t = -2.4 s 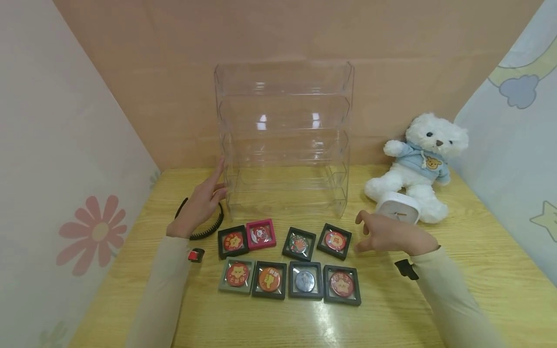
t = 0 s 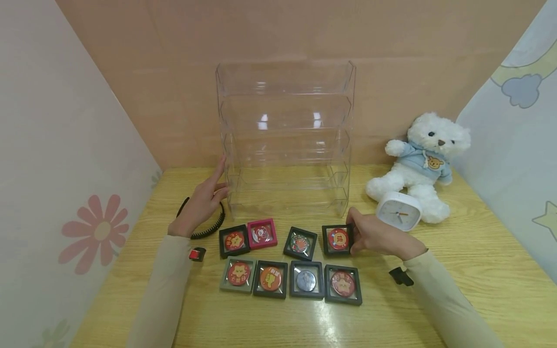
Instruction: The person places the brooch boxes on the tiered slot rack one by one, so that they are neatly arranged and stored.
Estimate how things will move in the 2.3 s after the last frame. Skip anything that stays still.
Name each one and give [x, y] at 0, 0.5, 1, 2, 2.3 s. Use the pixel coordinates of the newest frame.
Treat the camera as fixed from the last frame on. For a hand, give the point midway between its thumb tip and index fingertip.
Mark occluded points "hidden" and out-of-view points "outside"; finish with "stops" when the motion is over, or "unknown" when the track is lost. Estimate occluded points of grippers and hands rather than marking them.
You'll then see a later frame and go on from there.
black brooch box with red badge: [338, 239] [338, 240] [336, 239] [330, 217] [323, 214]
right hand: [354, 242] [354, 235] [353, 232] [349, 212] [343, 209]

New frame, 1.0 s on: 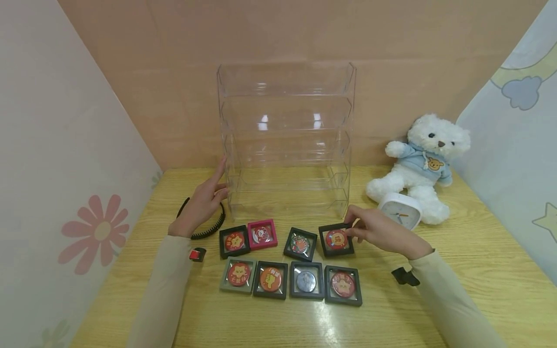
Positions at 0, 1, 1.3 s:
black brooch box with red badge: [336, 240] [330, 218] [323, 215]
right hand: [353, 233] [349, 212] [343, 210]

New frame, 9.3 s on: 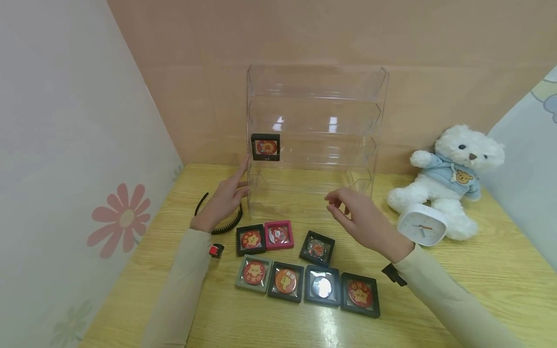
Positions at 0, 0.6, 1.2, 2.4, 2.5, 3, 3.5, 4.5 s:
right hand: [331, 206] [351, 246] [363, 267] [375, 297] [374, 298] [376, 301] [380, 302] [384, 290]

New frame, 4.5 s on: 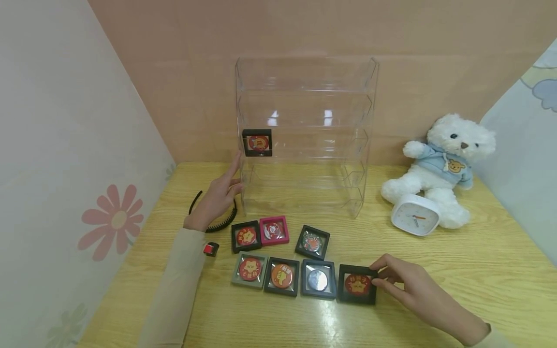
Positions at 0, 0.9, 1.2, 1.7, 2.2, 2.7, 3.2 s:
black brooch box with red star badge: [357, 284] [359, 271] [358, 260] [351, 248] [343, 237] [330, 225] [321, 208]
right hand: [379, 282] [380, 269] [379, 258] [372, 244] [365, 233] [351, 220] [342, 202]

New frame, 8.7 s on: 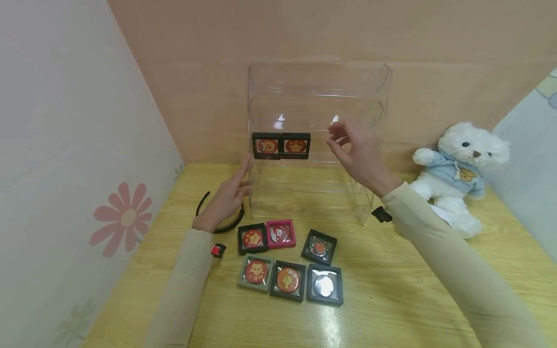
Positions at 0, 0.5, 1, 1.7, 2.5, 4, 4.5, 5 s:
right hand: [334, 134] [333, 164] [340, 203] [345, 240] [352, 273] [341, 288] [342, 290] [344, 294]

